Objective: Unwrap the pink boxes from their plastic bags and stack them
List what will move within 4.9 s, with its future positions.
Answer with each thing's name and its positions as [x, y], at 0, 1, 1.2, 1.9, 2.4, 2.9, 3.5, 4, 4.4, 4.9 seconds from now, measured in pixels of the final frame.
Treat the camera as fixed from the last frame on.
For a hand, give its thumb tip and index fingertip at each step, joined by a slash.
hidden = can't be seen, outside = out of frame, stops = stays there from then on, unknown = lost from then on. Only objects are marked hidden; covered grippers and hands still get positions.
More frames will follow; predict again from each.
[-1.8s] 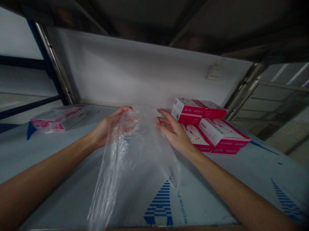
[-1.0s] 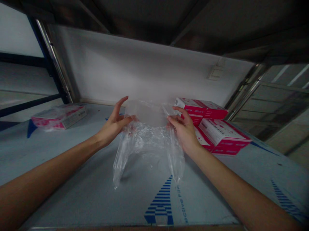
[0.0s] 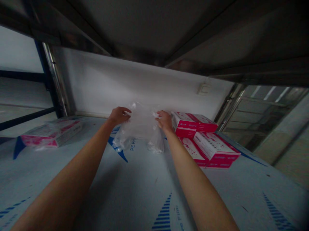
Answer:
clear plastic bag: [142, 125] [142, 129] [140, 131] [139, 134] [140, 132] stops
clear plastic bag: [50, 133] [50, 133] [50, 133] [50, 133] [50, 133] [50, 133] [55, 129] [88, 130] [122, 130] [150, 175]
pink and white box: [53, 134] [53, 134] [53, 134] [53, 134] [53, 134] [53, 134] [58, 131] [89, 131] [124, 132] [153, 182]
left hand: [129, 116]/[131, 113] [142, 123]/[141, 117] [141, 125]/[138, 119] [138, 127]/[132, 121] [135, 122]/[132, 120] [121, 116]/[126, 117] [61, 139]/[43, 120] unknown
right hand: [157, 119]/[156, 113] [143, 119]/[143, 118] [143, 124]/[145, 120] [141, 126]/[146, 123] [148, 120]/[147, 121] [137, 102]/[135, 108] [70, 159]/[69, 164] [96, 150]/[93, 155] [150, 123]/[147, 121] [162, 144]/[160, 146]

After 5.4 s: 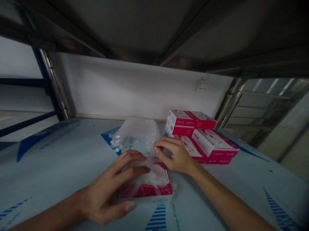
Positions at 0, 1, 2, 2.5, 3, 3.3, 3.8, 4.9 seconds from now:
clear plastic bag: [149, 175] [143, 173] [141, 171] [139, 176] [138, 183] [150, 193] [148, 196] [145, 189]
pink and white box: [150, 180] [143, 177] [143, 176] [143, 176] [143, 176] [149, 179] [147, 174] [194, 120]
left hand: [134, 210]/[150, 174] [131, 187]/[134, 172] [118, 149]/[120, 153] [109, 177]/[117, 172] [125, 184]/[128, 173] [138, 199]/[143, 168] [136, 200]/[142, 157] [167, 150]/[169, 114]
right hand: [158, 150]/[155, 152] [156, 168]/[149, 164] [164, 159]/[162, 153] [159, 163]/[154, 150] [150, 186]/[171, 188] [165, 196]/[152, 167] [157, 187]/[155, 164] [203, 118]/[195, 115]

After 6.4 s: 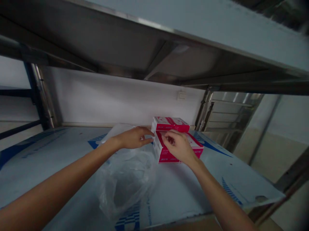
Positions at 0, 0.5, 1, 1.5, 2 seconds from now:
clear plastic bag: [127, 180] [127, 180] [134, 169] [126, 171] [123, 167]
left hand: [153, 141]/[158, 138] [124, 136]/[127, 141] [119, 141]/[117, 144] [113, 137]/[113, 140] [108, 150]/[113, 138]
right hand: [164, 136]/[164, 140] [138, 153]/[128, 150] [137, 143]/[134, 127] [143, 135]/[141, 130] [149, 131]/[143, 128]

